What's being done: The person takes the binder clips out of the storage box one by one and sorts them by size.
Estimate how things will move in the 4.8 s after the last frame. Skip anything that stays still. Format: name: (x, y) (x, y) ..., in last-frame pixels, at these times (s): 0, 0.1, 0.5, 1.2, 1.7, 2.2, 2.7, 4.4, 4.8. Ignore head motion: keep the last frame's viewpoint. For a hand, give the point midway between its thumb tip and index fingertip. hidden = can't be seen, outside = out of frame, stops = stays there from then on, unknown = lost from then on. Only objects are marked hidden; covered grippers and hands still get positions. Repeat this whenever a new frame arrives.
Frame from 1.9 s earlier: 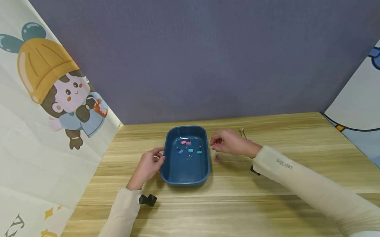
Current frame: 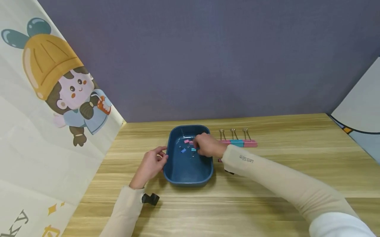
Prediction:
small teal binder clip: hidden hidden hidden hidden hidden (198, 141) (218, 140) (227, 160) (228, 161)
right hand: (199, 151) (200, 151) (199, 149) (198, 151) (197, 155) (200, 143) (218, 144) (230, 163) (226, 155)

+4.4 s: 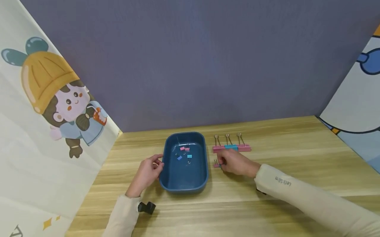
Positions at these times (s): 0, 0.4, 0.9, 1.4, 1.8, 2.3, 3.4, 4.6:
right hand: (224, 167) (220, 159) (211, 149) (199, 149) (193, 151) (189, 155) (191, 159) (185, 154)

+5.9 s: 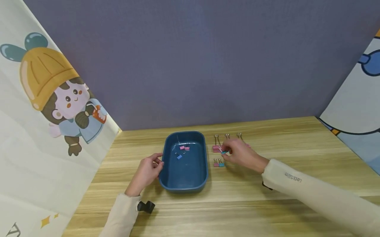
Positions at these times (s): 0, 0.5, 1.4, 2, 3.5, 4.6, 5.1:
small teal binder clip: (224, 153) (230, 162) (226, 164) stops
right hand: (225, 156) (230, 165) (228, 165) (216, 152) (181, 155) (180, 160) (182, 162)

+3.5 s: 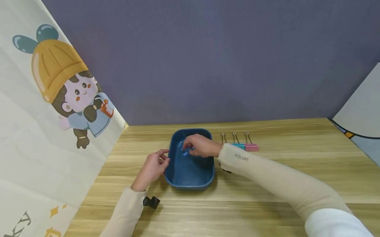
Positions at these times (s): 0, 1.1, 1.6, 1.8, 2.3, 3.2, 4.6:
small blue binder clip: (185, 153) (185, 156) (186, 158) (187, 156) (193, 148) (217, 145) (239, 164)
right hand: (187, 152) (186, 158) (188, 159) (188, 157) (193, 150) (218, 147) (242, 166)

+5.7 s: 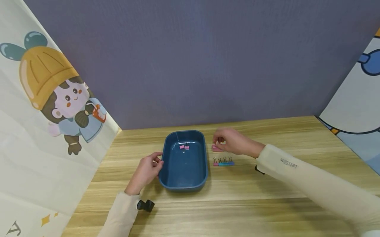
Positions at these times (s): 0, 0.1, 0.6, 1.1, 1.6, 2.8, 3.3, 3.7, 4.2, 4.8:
small pink binder clip: (186, 148) (186, 148) (186, 148) (186, 148) (186, 148) (185, 148) (185, 147) (188, 141) (206, 138) (229, 143)
right hand: (216, 147) (212, 145) (195, 141) (186, 140) (186, 145) (189, 152) (187, 148) (189, 144) (206, 141) (228, 147)

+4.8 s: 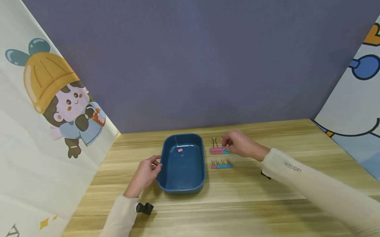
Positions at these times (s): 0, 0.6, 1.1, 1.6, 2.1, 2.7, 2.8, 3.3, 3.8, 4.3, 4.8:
small pink binder clip: (226, 145) (236, 160) (235, 165) (235, 165) (235, 165) (235, 165) (235, 165) hidden hidden hidden hidden
right hand: (225, 149) (237, 165) (236, 168) (230, 160) (213, 148) (189, 141) (185, 140) (172, 139) (171, 143) (178, 150) (180, 151)

